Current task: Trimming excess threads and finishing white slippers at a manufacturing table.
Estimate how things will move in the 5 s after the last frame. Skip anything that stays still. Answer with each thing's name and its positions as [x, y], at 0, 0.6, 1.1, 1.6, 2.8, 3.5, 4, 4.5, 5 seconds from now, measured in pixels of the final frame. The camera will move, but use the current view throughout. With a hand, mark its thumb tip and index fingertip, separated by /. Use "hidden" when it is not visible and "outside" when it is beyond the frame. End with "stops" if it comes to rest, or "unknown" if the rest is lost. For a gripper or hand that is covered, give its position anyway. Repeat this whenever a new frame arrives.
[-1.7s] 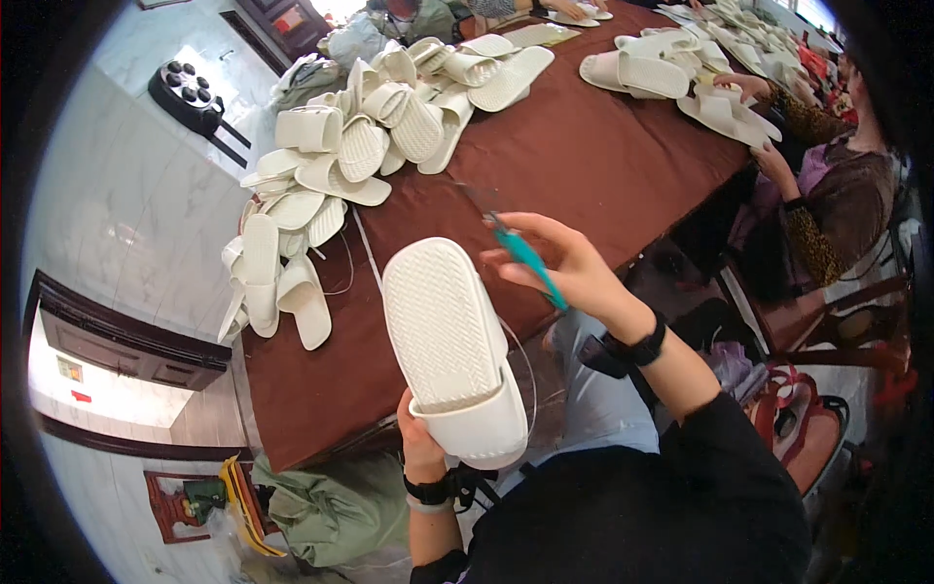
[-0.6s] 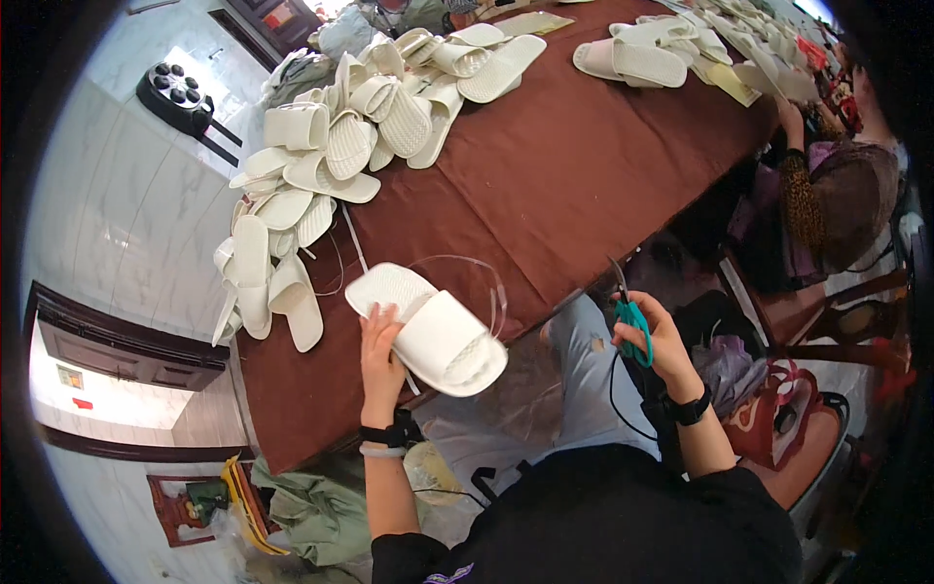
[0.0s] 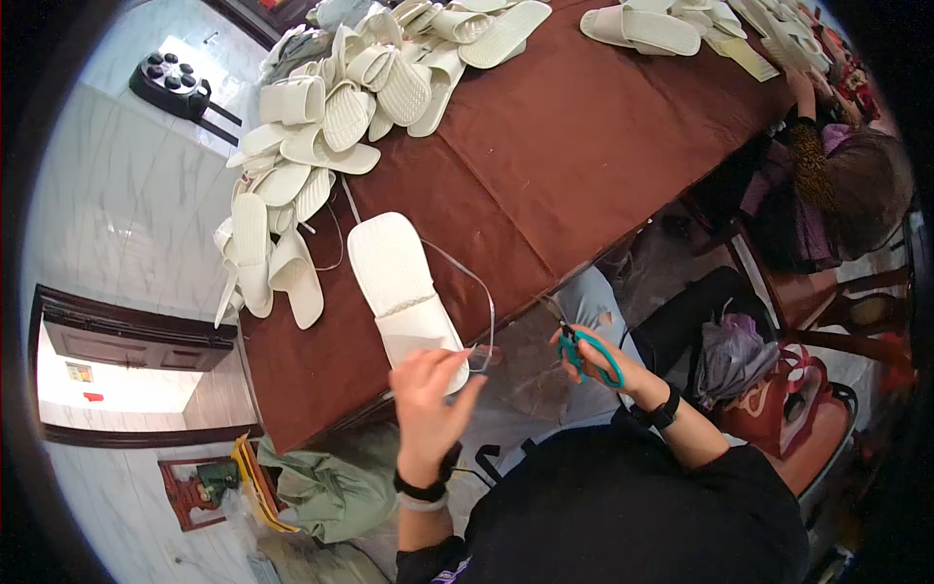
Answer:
teal-handled scissors: [578, 345] [526, 358] [470, 339] [396, 339] [544, 262] [520, 234] stops
nested pair of white slippers: [406, 299] [406, 299] [406, 299] [403, 310] [420, 305] [409, 311] [488, 343] [505, 346] [539, 259]
thin white plastic string: [487, 299] [481, 316] [472, 380] hidden hidden hidden hidden hidden hidden
left hand: [461, 376]/[450, 350] [469, 379]/[470, 368] [456, 398]/[455, 390] [391, 537]/[389, 529] [424, 443]/[422, 439] [440, 387]/[432, 368] [463, 431]/[460, 406] [430, 400]/[443, 382] [415, 406]/[449, 374]
right hand: [572, 347]/[553, 342] [522, 356]/[513, 369] [467, 356]/[461, 323] [423, 344]/[396, 323] [536, 279]/[535, 234] [488, 306]/[483, 276] [514, 247]/[504, 233] [575, 277]/[550, 271] [637, 262]/[617, 243]

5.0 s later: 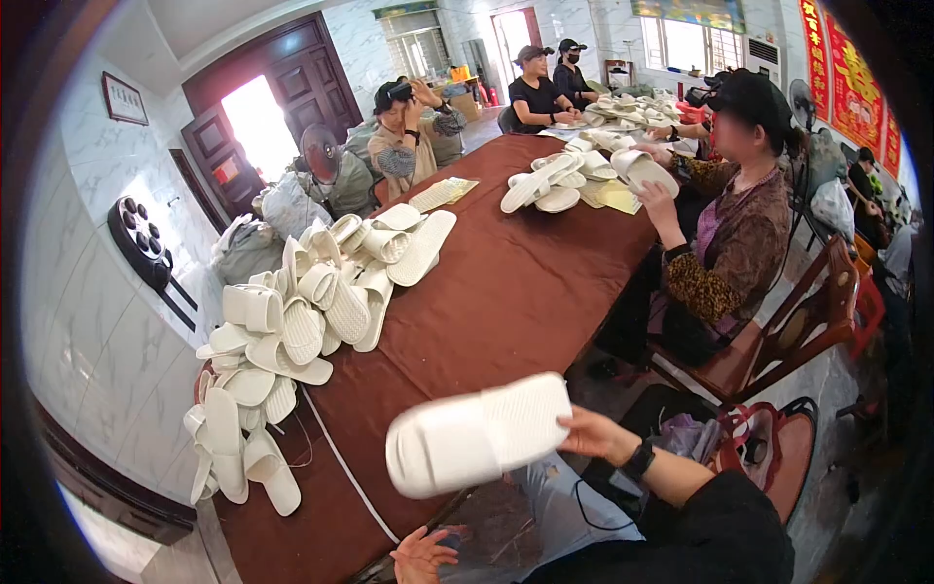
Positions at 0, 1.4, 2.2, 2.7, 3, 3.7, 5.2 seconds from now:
teal-handled scissors: [463, 419] [463, 419] [463, 419] [463, 419] [464, 424] [521, 330] [521, 330]
nested pair of white slippers: [479, 435] [497, 240] [497, 240] [497, 240] [497, 240] hidden hidden
white slipper: [344, 307] [354, 304] [388, 510] [378, 535] [365, 526] [363, 521] [406, 524]
white slipper: hidden hidden [378, 413] [378, 413] [378, 413] [381, 420] [428, 447]
thin white plastic string: hidden hidden [397, 444] [405, 474] [395, 470] [398, 481] hidden
left hand: [405, 559]/[427, 533] outside [392, 561]/[391, 543] [413, 563]/[380, 539] [381, 558]/[372, 531] [361, 568]/[367, 536] outside/[399, 557]
right hand: [562, 416]/[543, 406] [370, 316]/[373, 308] [469, 492]/[454, 489] [463, 564]/[438, 558] [474, 452]/[455, 424] [426, 409]/[431, 374] [439, 421]/[424, 423]

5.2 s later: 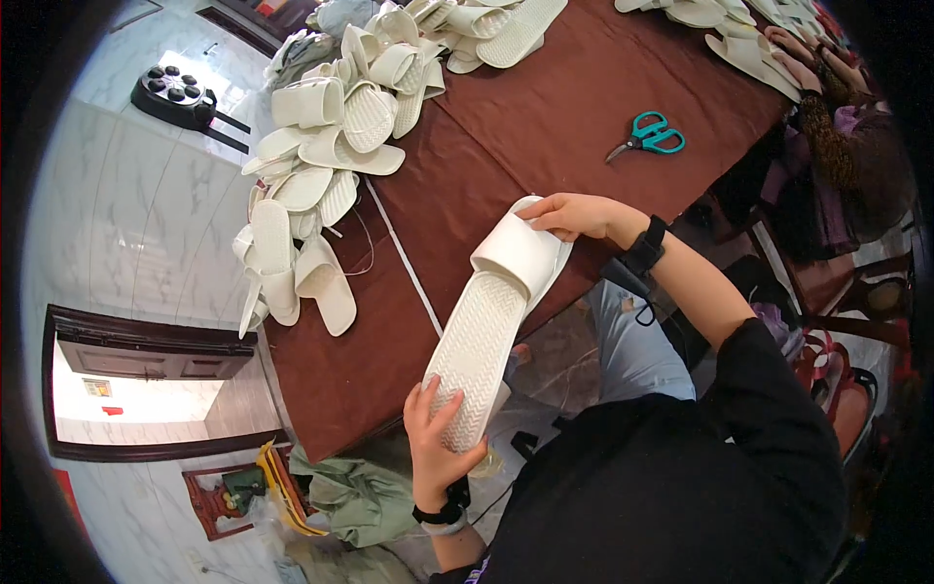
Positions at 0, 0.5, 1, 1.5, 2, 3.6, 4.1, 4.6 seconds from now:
teal-handled scissors: [648, 139] [648, 139] [648, 139] [648, 139] [641, 148] [491, 385] [494, 380] [456, 287]
white slipper: [474, 355] [483, 364] [476, 323] [425, 303] [433, 313] [433, 313] [433, 313] [404, 323]
white slipper: [518, 258] [513, 291] [499, 275] [484, 284] [467, 281] [467, 281] [467, 281] [447, 310]
thin white plastic string: hidden hidden hidden hidden [424, 353] [436, 378] [432, 415] [441, 421]
left hand: [476, 440]/[460, 398] [483, 437]/[472, 395] [483, 382]/[473, 347] [445, 342]/[441, 321] [408, 365]/[397, 350] [441, 387]/[438, 385] [431, 422]/[430, 422] [410, 488]/[410, 487]
right hand: [532, 227]/[512, 227] [523, 258]/[502, 260] [508, 270]/[489, 256] [555, 259]/[545, 241] [661, 155]/[636, 132] [486, 406]/[484, 366] [493, 388]/[472, 362] [473, 299]/[450, 270]

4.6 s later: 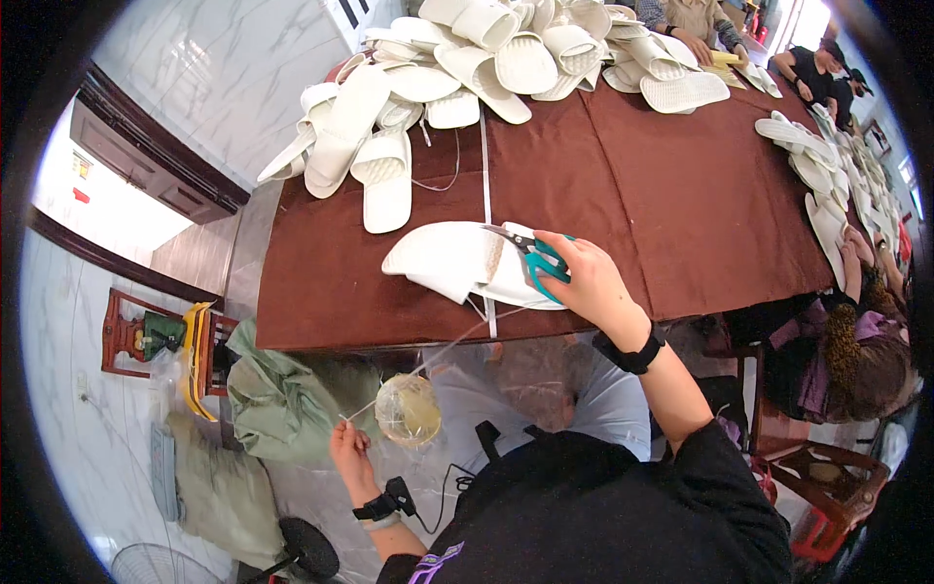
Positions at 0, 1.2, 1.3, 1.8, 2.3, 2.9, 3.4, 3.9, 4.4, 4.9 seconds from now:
teal-handled scissors: [536, 255] [486, 264] [495, 259] [615, 285] [681, 305] [639, 247] [612, 263] [629, 267] stops
white slipper: [450, 258] [455, 230] [462, 227] [457, 236] [457, 236] [457, 236] [452, 234] [526, 258] [593, 280] [740, 266]
white slipper: [514, 270] [537, 243] [535, 231] [529, 264] [529, 264] [529, 264] [529, 264] [549, 285] [612, 326] [756, 319]
thin white plastic string: [413, 372] [282, 500] [292, 478] hidden hidden hidden hidden hidden hidden hidden
left hand: [348, 423]/[348, 422] [253, 531]/[250, 522] [266, 511]/[267, 501] [312, 450]/[315, 443] [389, 427]/[380, 426] [397, 371]/[403, 373] [385, 224]/[398, 222] [432, 269]/[430, 236] [439, 279]/[453, 252] [574, 339]/[564, 273]
right hand: [544, 274]/[543, 237] [506, 279]/[489, 241] [513, 277]/[498, 235] [616, 300]/[618, 256] [675, 315]/[687, 280] [644, 261]/[644, 234] [603, 280]/[614, 256] [525, 319]/[552, 249] [538, 345]/[589, 283] [702, 321]/[726, 300]

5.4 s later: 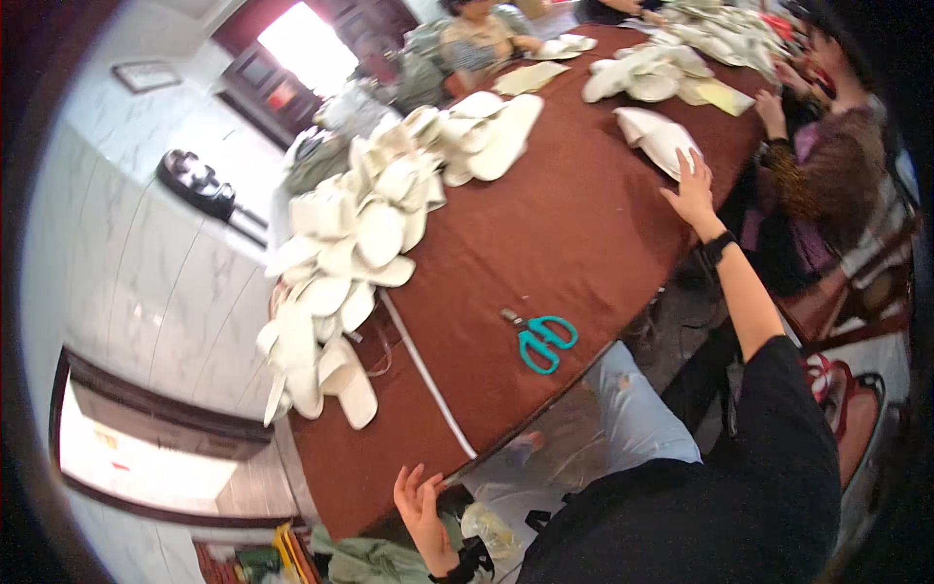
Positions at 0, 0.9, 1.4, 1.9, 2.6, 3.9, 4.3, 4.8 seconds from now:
white slipper: [347, 384] [385, 392] [507, 476] [563, 475] [544, 434] [501, 429] [477, 392] [484, 383]
white slipper: hidden hidden [409, 371] [409, 371] [371, 401] [438, 440] [428, 420] [429, 425]
thin white plastic string: hidden hidden [469, 404] [511, 402] [459, 403] [446, 493] [440, 469] [420, 473]
left hand: [422, 484]/[405, 469] [392, 421]/[390, 409] [489, 549]/[488, 528] [456, 468]/[458, 449] [322, 435]/[307, 429] [401, 446]/[405, 430] [396, 449]/[391, 431] [394, 424]/[381, 409]
right hand: [666, 189]/[680, 147] [585, 298]/[578, 277] [531, 387]/[512, 370] [624, 423]/[586, 398] [621, 398]/[592, 377] [563, 458]/[528, 461] [506, 412]/[499, 401] [553, 326]/[539, 304]

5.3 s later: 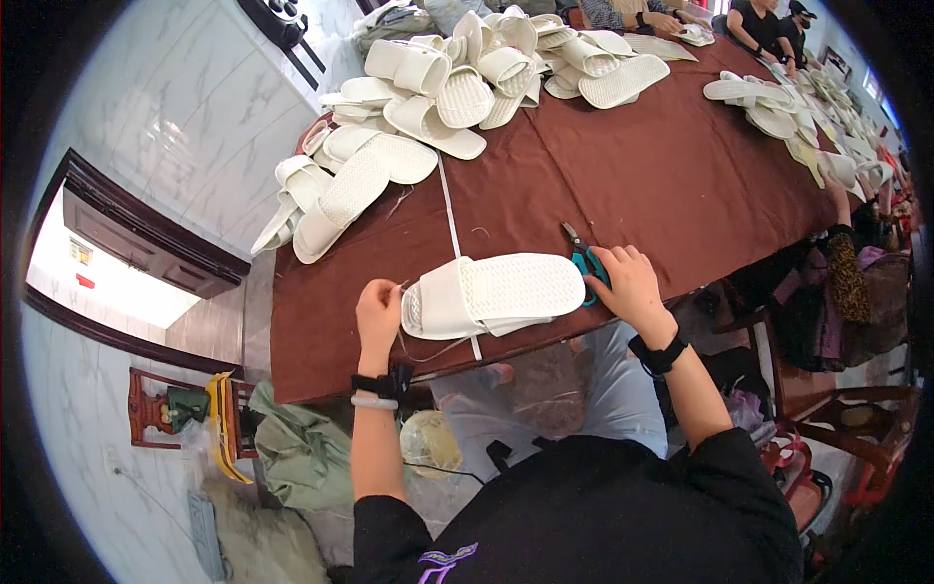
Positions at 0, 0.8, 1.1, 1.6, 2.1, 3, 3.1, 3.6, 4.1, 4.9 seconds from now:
teal-handled scissors: [587, 261] [623, 295] [517, 395] [490, 400] [477, 344] [553, 295] [576, 290] [647, 263] [646, 264] [603, 252]
white slipper: [521, 289] [521, 289] [521, 289] [521, 289] [516, 282] [519, 268] stops
thin white plastic string: [416, 356] [402, 368] [400, 373] [412, 406] [376, 460] hidden hidden hidden hidden hidden
left hand: [397, 289]/[393, 287] [407, 376]/[395, 364] [406, 387]/[402, 383] [402, 417]/[401, 413] [339, 482]/[341, 480] [379, 512]/[378, 511] [362, 500]/[363, 499] [347, 480]/[348, 479] [389, 466]/[379, 471] [400, 355]/[378, 337]
right hand: [590, 281]/[597, 249] [637, 311]/[625, 281] [527, 404]/[498, 389] [478, 410]/[478, 402] [482, 349]/[472, 305] [544, 305]/[539, 275] [562, 294]/[559, 262] [638, 259]/[639, 238] [640, 257]/[636, 240] [605, 266]/[598, 237]

